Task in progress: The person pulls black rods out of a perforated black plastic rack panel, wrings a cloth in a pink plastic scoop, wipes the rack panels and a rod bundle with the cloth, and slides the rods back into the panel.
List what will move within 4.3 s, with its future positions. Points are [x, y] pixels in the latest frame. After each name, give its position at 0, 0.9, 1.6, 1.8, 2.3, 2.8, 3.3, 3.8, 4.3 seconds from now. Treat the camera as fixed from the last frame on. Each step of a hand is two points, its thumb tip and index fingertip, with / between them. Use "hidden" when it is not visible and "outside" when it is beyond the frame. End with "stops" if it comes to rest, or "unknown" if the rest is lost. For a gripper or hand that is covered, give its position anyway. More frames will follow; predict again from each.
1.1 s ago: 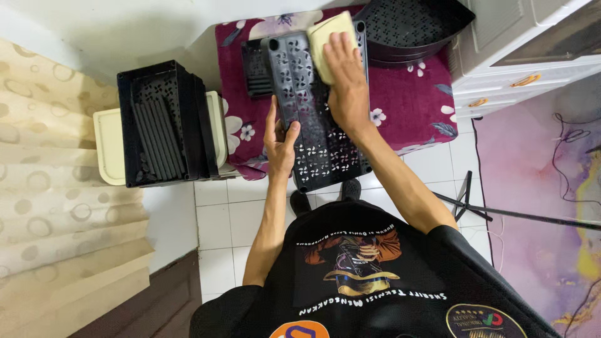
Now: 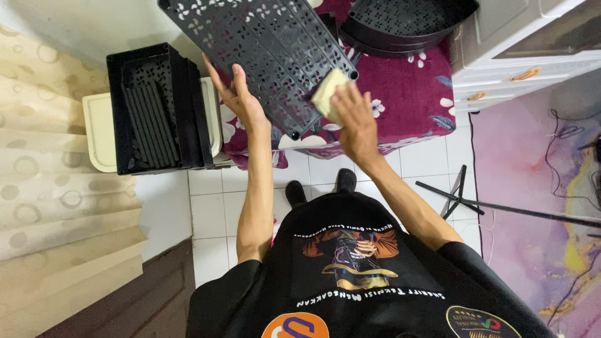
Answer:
perforated black plastic rack panel: [263, 54] [307, 85] [312, 86] [314, 84] [290, 75] [332, 74] [311, 72] [321, 82] [307, 80]
folded pale yellow cloth: [331, 94] [364, 22] [388, 52] [361, 32] [365, 95] [311, 74] [340, 128] [331, 64] [325, 135]
left hand: [238, 67]/[206, 54] [272, 99]/[251, 73] [280, 98]/[259, 68] [286, 99]/[263, 72] [259, 85]/[238, 65] [285, 82]/[280, 61] [290, 81]/[263, 55] [295, 94]/[276, 69] [285, 86]/[266, 65]
right hand: [345, 113]/[333, 94] [369, 39]/outside [391, 82]/[399, 43] [369, 67]/[360, 36] [375, 119]/[373, 88] [316, 111]/[304, 78] [353, 128]/[344, 116] [332, 94]/[323, 64] [340, 157]/[329, 139]

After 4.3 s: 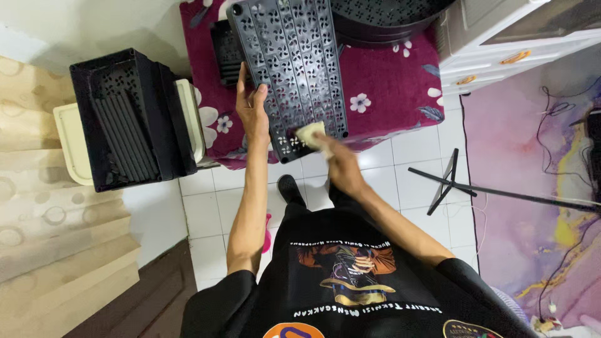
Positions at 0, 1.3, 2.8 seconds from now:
perforated black plastic rack panel: [289, 75] [290, 105] [284, 112]
folded pale yellow cloth: [312, 135] [361, 80] [361, 80]
left hand: [265, 84]/[244, 62] [291, 143]/[301, 133] [256, 59]/[259, 51]
right hand: [330, 155]/[317, 138] [347, 106]/[343, 97] [299, 83]/[297, 68]

